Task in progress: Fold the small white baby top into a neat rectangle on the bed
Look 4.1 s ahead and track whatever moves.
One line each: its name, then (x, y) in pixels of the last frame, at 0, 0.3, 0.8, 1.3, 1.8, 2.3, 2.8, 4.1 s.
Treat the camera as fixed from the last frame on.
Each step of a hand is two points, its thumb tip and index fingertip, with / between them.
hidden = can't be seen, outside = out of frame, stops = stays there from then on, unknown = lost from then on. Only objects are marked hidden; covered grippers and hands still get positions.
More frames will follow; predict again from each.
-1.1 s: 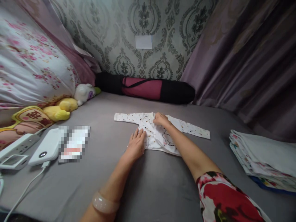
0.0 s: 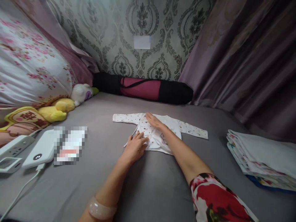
left hand: (145, 144)/(149, 140) (153, 141)/(159, 137) (156, 142)/(159, 143) (153, 143)/(158, 142) (154, 146)/(157, 140) (158, 151)/(161, 149) (176, 154)/(174, 153) (169, 145)/(162, 135)
right hand: (147, 115)/(146, 113) (161, 117)/(157, 118) (161, 122)/(160, 121) (162, 124)/(161, 117) (163, 144)/(164, 134) (183, 158)/(174, 155) (187, 138)/(183, 137) (167, 125)/(166, 121)

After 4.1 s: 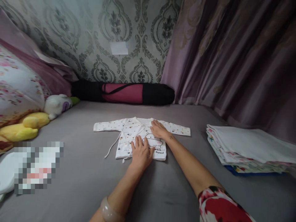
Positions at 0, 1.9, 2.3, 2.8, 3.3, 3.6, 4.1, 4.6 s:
right hand: (151, 127)/(151, 123) (134, 122)/(136, 118) (148, 116)/(149, 115) (127, 135)/(127, 129) (123, 138)/(125, 131) (136, 134)/(139, 127) (127, 164)/(131, 148) (152, 143)/(156, 134)

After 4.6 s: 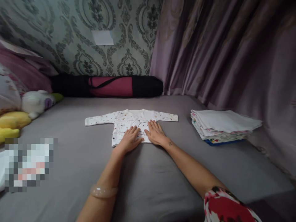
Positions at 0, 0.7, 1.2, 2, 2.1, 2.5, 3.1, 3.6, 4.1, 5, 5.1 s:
left hand: (143, 139)/(141, 130) (145, 135)/(143, 129) (156, 118)/(156, 113) (160, 121)/(157, 111) (160, 121)/(157, 111) (145, 111)/(141, 109) (139, 112)/(138, 111) (134, 115)/(134, 111) (132, 117)/(133, 116) (122, 124)/(124, 120) (119, 123)/(122, 119)
right hand: (145, 130)/(149, 122) (174, 114)/(174, 114) (174, 113)/(173, 113) (166, 103)/(165, 102) (165, 103)/(164, 102) (160, 103)/(158, 102) (156, 102)/(151, 103) (150, 111)/(149, 108) (146, 115)/(150, 111) (141, 116)/(144, 111) (132, 117)/(134, 111)

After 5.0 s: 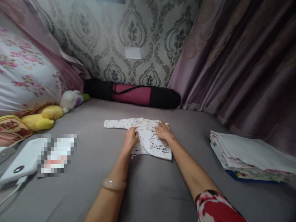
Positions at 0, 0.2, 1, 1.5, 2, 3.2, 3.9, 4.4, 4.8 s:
left hand: (136, 133)/(138, 129) (133, 131)/(136, 127) (128, 129)/(131, 127) (129, 130)/(131, 127) unknown
right hand: (155, 127)/(158, 122) (146, 127)/(149, 121) (134, 125)/(137, 120) (137, 131)/(140, 124) (134, 139)/(136, 130) (109, 120)/(107, 120) (125, 107)/(125, 109) (145, 113)/(145, 111) (156, 121)/(153, 119)

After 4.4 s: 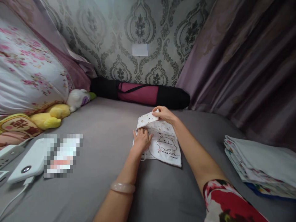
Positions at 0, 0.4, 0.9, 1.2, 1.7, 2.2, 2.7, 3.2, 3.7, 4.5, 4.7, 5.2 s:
left hand: (152, 134)/(148, 129) (154, 137)/(150, 133) (155, 137)/(149, 133) (155, 137)/(149, 133) (154, 137)/(148, 131) (150, 139)/(150, 136) (135, 130)/(138, 130) (138, 131)/(141, 125) (141, 137)/(147, 133) stops
right hand: (152, 114)/(152, 112) (164, 123)/(161, 120) (164, 127)/(160, 126) (147, 118)/(146, 119) (142, 118)/(143, 118) (145, 118)/(143, 116) (136, 126)/(139, 119) (141, 124)/(143, 118) (146, 129)/(147, 123) (152, 128)/(155, 123) (155, 127)/(158, 122) (162, 127)/(165, 122)

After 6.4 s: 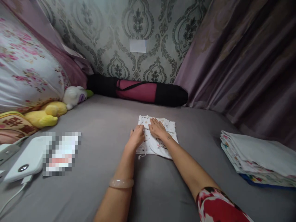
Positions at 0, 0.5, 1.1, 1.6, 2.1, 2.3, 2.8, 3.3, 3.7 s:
left hand: (142, 133)/(145, 129) (141, 133)/(145, 132) (134, 127)/(137, 125) (136, 128)/(134, 130) (138, 134)/(134, 140) (140, 141)/(134, 136) (134, 152)/(141, 143) (134, 149)/(146, 146) (134, 149)/(145, 146)
right hand: (149, 125)/(150, 119) (143, 121)/(142, 117) (138, 122)/(139, 116) (168, 127)/(167, 122) (177, 148)/(175, 143) (175, 154)/(172, 148) (179, 157)/(172, 152) (178, 156)/(166, 148) (180, 158)/(169, 153)

